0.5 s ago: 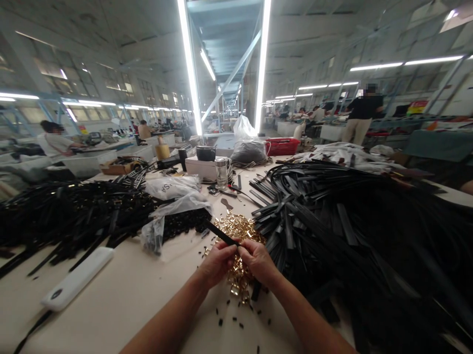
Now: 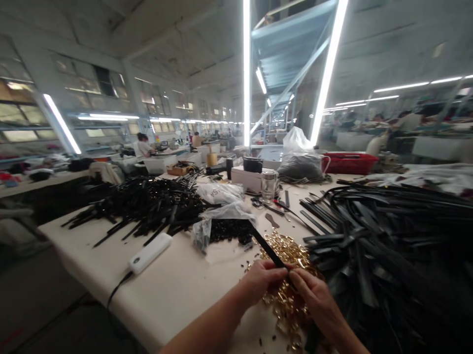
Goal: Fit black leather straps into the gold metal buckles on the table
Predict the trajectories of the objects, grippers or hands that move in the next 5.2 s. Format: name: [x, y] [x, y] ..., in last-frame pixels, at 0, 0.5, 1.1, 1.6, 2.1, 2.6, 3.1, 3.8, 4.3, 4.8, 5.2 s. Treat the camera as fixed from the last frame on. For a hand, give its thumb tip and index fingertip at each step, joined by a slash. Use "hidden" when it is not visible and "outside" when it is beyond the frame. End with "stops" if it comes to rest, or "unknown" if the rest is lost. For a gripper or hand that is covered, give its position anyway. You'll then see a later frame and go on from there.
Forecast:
black leather strap: [271, 252] [231, 214] hidden hidden hidden hidden hidden hidden hidden hidden hidden
black leather strap: hidden hidden hidden hidden [342, 271] [284, 275] [288, 277] [297, 286] [295, 287] [298, 289] [302, 288]
left hand: [286, 269]/[290, 268] [213, 205]/[215, 204] [275, 259]/[263, 240] [277, 267]/[269, 245] [275, 264]/[270, 245] [278, 264]/[277, 259] [277, 261]/[276, 256] [284, 270]/[279, 276] [280, 265]/[278, 259] [284, 269]/[286, 267] [290, 278]/[290, 280]
right hand: [289, 271]/[281, 268] [291, 276]/[288, 275] [290, 277]/[286, 281] [354, 274]/[331, 263] [359, 273]/[347, 277] [292, 274]/[287, 274] [293, 283]/[290, 275] [294, 284]/[291, 282] [287, 286]/[288, 279] [292, 286]/[292, 291] [296, 284]/[296, 289]

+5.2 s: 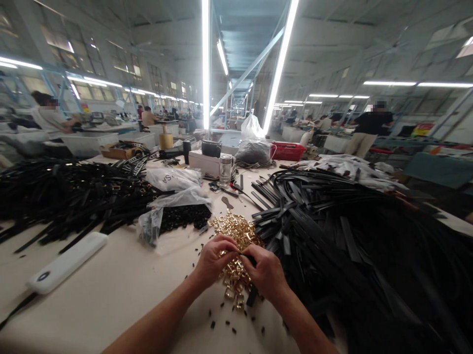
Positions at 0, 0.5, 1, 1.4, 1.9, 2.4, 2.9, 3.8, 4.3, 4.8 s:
black leather strap: [248, 258] [243, 254] [238, 251] [241, 255] [240, 253] [246, 252] [240, 249] [252, 246] [247, 253] [242, 255]
left hand: [238, 252]/[239, 253] [233, 243]/[231, 254] [229, 240]/[231, 253] [197, 226]/[196, 227] [208, 223]/[207, 227] [231, 240]/[228, 241] [234, 241]/[233, 240] [203, 226]/[202, 231] [225, 236]/[226, 236] [234, 247]/[232, 244]
right hand: [243, 255]/[243, 260] [241, 257]/[239, 253] [246, 256]/[246, 261] [249, 257]/[250, 265] [245, 256]/[246, 261] [247, 253]/[244, 256] [248, 252]/[246, 257] [255, 250]/[251, 249] [249, 257]/[251, 261] [245, 259]/[243, 260]

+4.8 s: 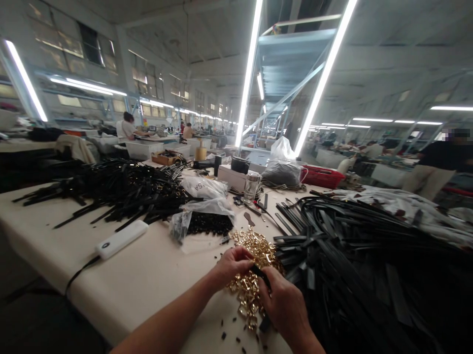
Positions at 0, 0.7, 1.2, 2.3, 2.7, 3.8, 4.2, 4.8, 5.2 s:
black leather strap: [261, 274] [271, 270] [269, 272] [266, 275] [269, 273] [265, 257] [247, 269] [254, 260] [257, 262]
left hand: [254, 263]/[252, 260] [218, 245]/[219, 246] [233, 242]/[233, 233] [231, 264]/[233, 262] [236, 260]/[236, 256] [244, 253]/[244, 252] [247, 254]/[243, 253] [253, 257]/[252, 254] [252, 251]/[250, 255]
right hand: [263, 279]/[261, 279] [272, 274]/[270, 277] [271, 275]/[268, 279] [268, 276]/[267, 282] [270, 276]/[268, 280] [266, 261]/[267, 270] [250, 271]/[253, 282] [256, 265]/[256, 274] [259, 267]/[257, 276]

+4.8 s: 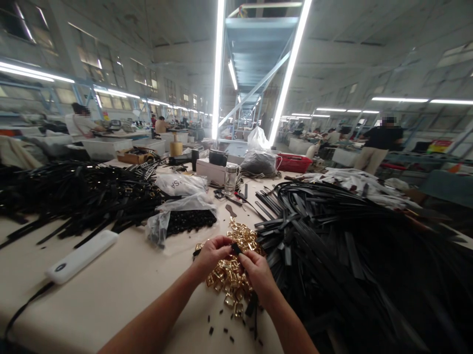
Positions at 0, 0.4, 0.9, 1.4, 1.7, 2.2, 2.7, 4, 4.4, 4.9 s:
black leather strap: [236, 250] [240, 251] [246, 256] [241, 254] [241, 257] [241, 256] [236, 247] [238, 248] [240, 255] [238, 262]
left hand: [235, 248]/[235, 244] [233, 242]/[233, 246] [239, 253]/[236, 253] [230, 240]/[228, 242] [229, 243]/[227, 243] [237, 252]/[234, 251] [237, 251]/[236, 236] [231, 243]/[234, 249] [238, 255]/[242, 254] [235, 261]/[234, 257]
right hand: [239, 254]/[240, 263] [242, 256]/[240, 264] [242, 257]/[239, 262] [241, 259]/[238, 262] [239, 260]/[237, 263] [239, 259]/[238, 265] [239, 255]/[238, 267] [241, 253]/[248, 270] [238, 258]/[244, 276] [237, 262]/[243, 277]

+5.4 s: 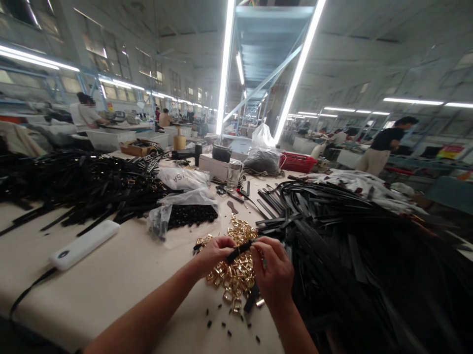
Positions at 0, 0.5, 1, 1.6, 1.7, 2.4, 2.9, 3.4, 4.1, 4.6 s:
black leather strap: [240, 250] [243, 243] [254, 228] [228, 225] [228, 225] [244, 229] [237, 230] [235, 234] [238, 239] [241, 231]
left hand: [239, 253]/[236, 252] [241, 249]/[240, 248] [247, 252]/[247, 252] [239, 245]/[238, 245] [238, 244]/[237, 246] [200, 244]/[199, 242] [198, 246]/[197, 246] [198, 259]/[199, 258] [235, 248]/[234, 244] [221, 234]/[220, 233]
right hand: [254, 250]/[251, 250] [238, 252]/[235, 239] [247, 245]/[238, 240] [236, 253]/[230, 260] [236, 253]/[231, 262] [246, 247]/[245, 261] [240, 250]/[240, 264] [238, 253]/[238, 266] [239, 251]/[238, 263] [243, 249]/[243, 262]

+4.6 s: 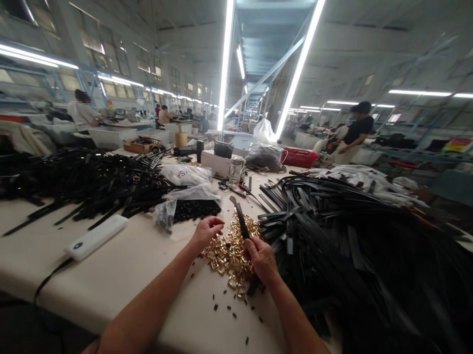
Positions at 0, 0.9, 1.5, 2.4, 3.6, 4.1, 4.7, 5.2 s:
black leather strap: [243, 223] [242, 225] [239, 224] [238, 226] [228, 229] [231, 227] hidden hidden
left hand: [224, 226]/[223, 226] [232, 240]/[234, 236] [234, 236]/[234, 232] [240, 244]/[241, 238] [236, 235]/[235, 235] [239, 242]/[240, 239] [166, 175]/[166, 178] [227, 232]/[224, 224]

